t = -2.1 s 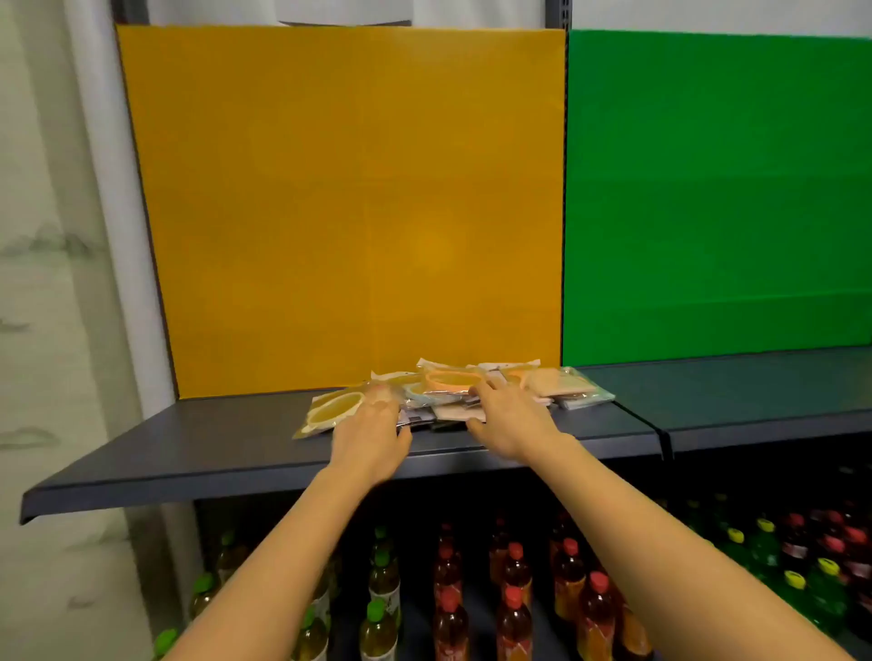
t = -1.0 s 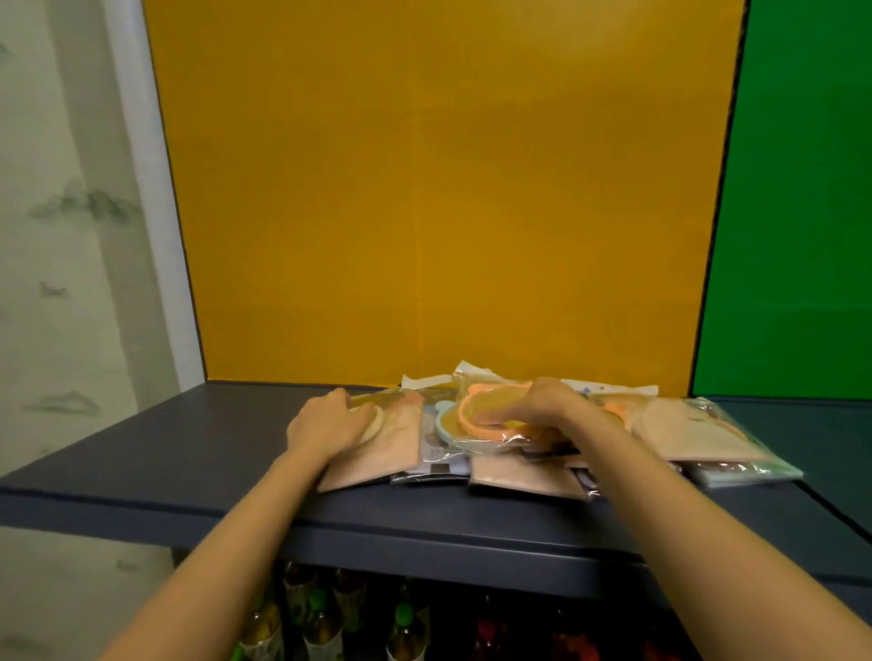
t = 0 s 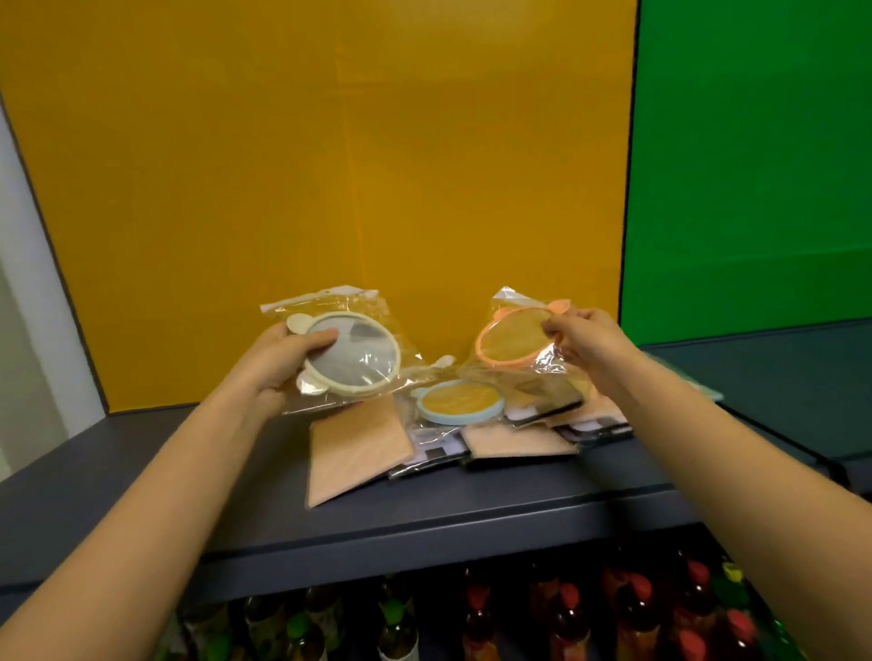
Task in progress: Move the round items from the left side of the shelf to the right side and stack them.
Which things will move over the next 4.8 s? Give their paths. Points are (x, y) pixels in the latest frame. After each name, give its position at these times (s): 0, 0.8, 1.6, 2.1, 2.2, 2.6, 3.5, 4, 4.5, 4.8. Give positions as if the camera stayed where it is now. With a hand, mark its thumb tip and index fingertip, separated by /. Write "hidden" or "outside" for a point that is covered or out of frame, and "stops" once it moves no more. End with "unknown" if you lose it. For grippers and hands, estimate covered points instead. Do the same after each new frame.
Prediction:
orange round mirror in bag: (518, 338) outside outside outside outside outside stops
cream round mirror in bag: (350, 353) outside outside outside outside outside outside stops
left hand: (341, 335)/(339, 327) (852, 342)/(848, 336) outside outside outside outside outside outside outside (730, 447)/(673, 446)
right hand: (546, 329)/(557, 327) outside outside outside outside outside outside outside (867, 412)/(810, 411) (708, 369)/(670, 360)

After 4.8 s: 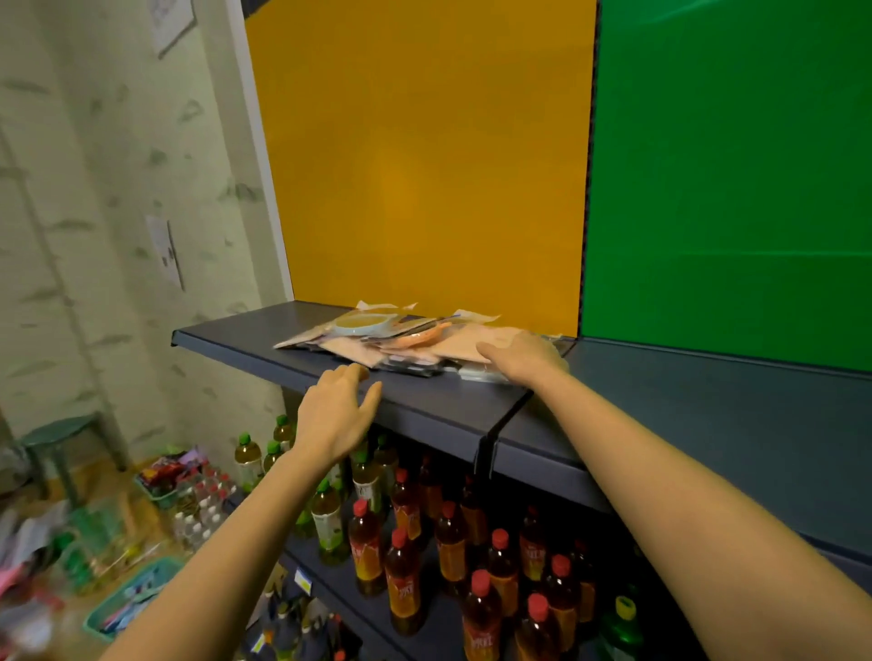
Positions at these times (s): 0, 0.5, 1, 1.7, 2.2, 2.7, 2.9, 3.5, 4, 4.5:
blue round mirror in bag: (364, 322) (364, 322) (367, 329) (400, 267) (639, 342) outside outside outside outside outside
pink quilted square mirror: (474, 342) (481, 338) (507, 318) (553, 317) outside outside outside outside outside outside
left hand: (380, 379)/(366, 370) (365, 317)/(359, 318) (375, 318)/(350, 311) (395, 258)/(385, 255) (609, 327)/(610, 322) outside outside outside outside outside
right hand: (471, 343)/(511, 341) (459, 344)/(515, 330) (506, 312)/(517, 321) (557, 313)/(562, 313) outside outside outside outside unknown

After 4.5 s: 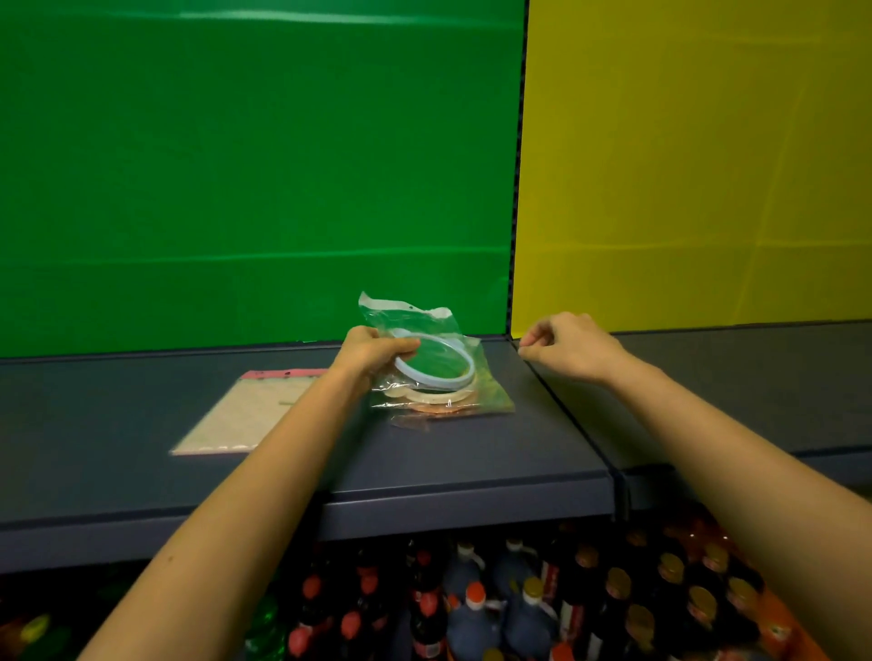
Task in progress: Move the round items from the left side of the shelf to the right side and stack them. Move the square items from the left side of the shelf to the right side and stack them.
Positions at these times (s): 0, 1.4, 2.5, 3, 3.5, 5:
orange round mirror in bag: outside outside outside outside outside (194, 428)
cartoon-printed rectangular mirror: outside outside outside outside outside (99, 424)
left hand: (418, 349)/(408, 351) outside outside outside outside (71, 413)/(93, 406)
right hand: (516, 349)/(519, 349) outside outside outside outside (181, 432)/(145, 443)

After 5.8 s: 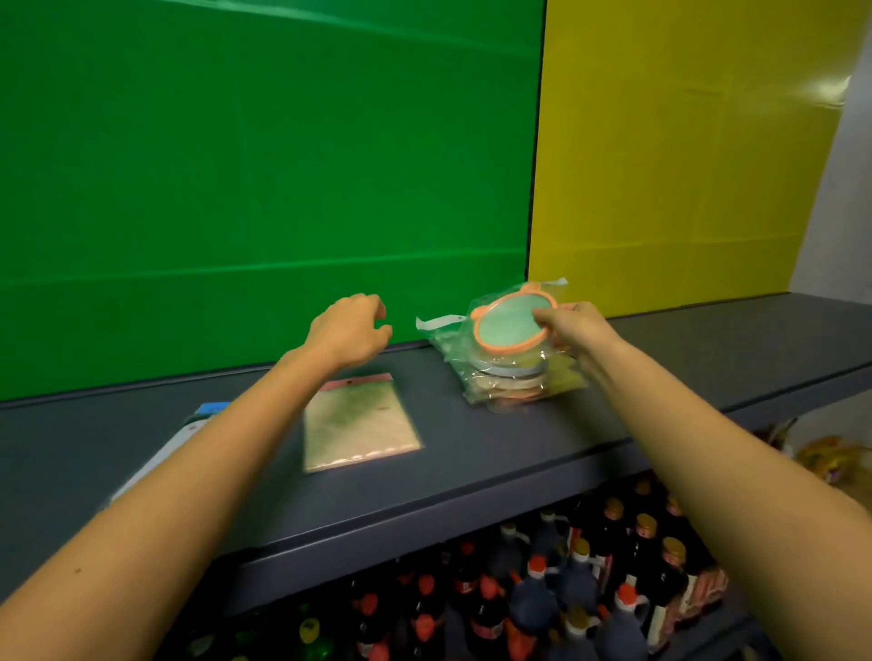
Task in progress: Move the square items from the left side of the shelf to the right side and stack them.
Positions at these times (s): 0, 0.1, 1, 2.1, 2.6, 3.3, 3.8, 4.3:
orange round mirror in bag: (515, 322) (512, 327) (505, 340) hidden hidden hidden hidden hidden
left hand: (387, 325)/(378, 312) (394, 322)/(383, 312) (419, 351)/(397, 344) unknown
right hand: (531, 316)/(542, 322) (523, 318)/(532, 326) (502, 321)/(517, 301) outside unknown

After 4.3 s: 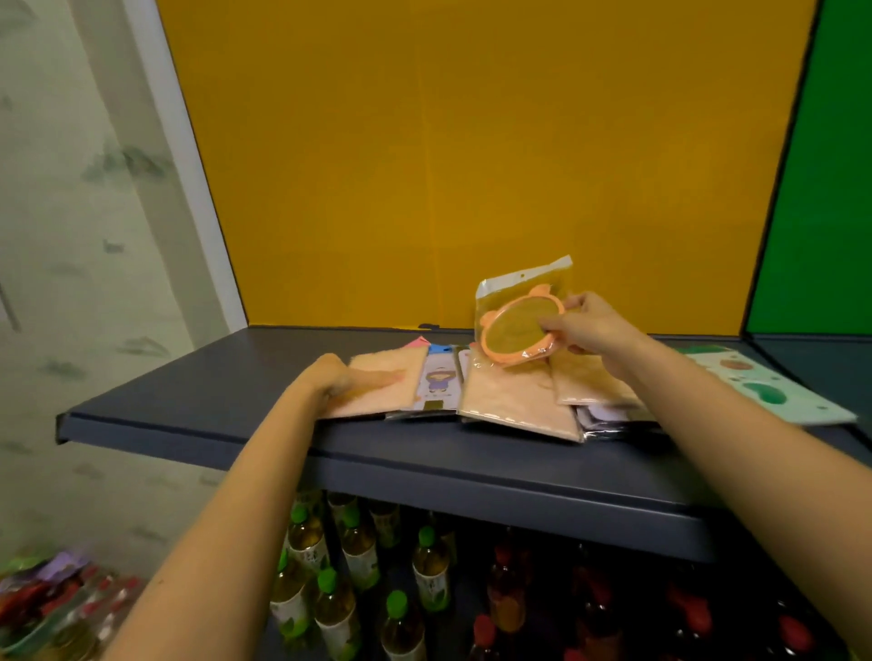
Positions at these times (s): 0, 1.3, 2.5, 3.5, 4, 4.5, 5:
orange round mirror in bag: (522, 328) outside hidden outside outside stops
pink quilted square mirror: (379, 380) outside outside outside stops
left hand: (402, 372)/(339, 371) outside outside outside outside outside outside
right hand: (540, 322)/(552, 317) outside unknown

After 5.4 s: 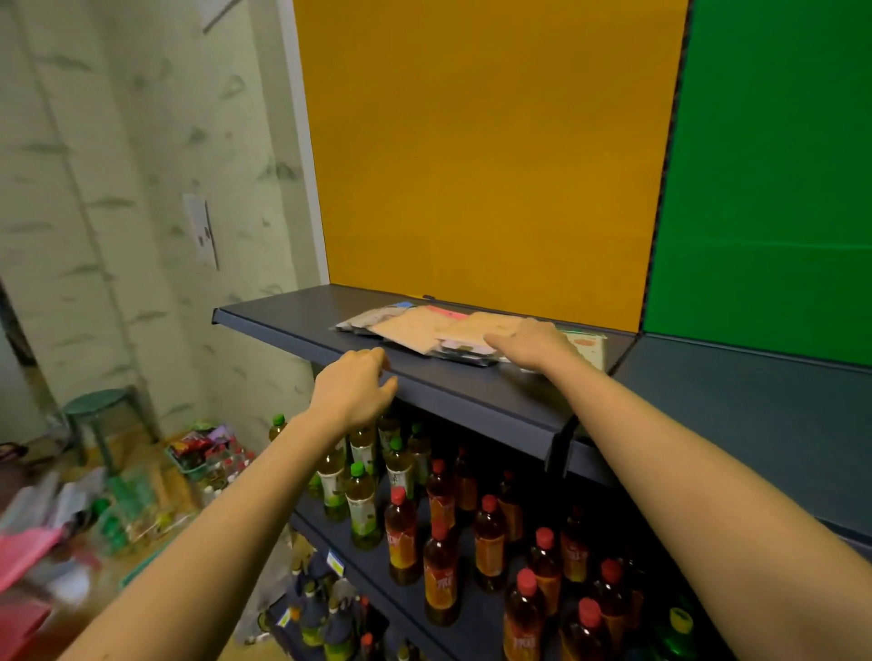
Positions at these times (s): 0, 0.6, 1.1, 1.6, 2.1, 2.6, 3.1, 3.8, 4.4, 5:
pink quilted square mirror: (416, 328) (425, 331) (433, 336) (424, 290) (544, 316) outside outside outside outside hidden
pink quilted square mirror: (477, 331) (503, 330) (515, 318) (532, 328) (693, 387) outside hidden hidden outside outside
left hand: (396, 369)/(383, 362) (405, 313)/(380, 324) (432, 331)/(415, 305) (419, 282)/(412, 258) (537, 300)/(530, 296) (871, 411)/outside outside outside outside (755, 442)/(706, 413)
right hand: (479, 332)/(510, 345) (478, 326)/(526, 316) (499, 307)/(546, 300) (526, 317)/(563, 321) (727, 385)/(729, 394) unknown

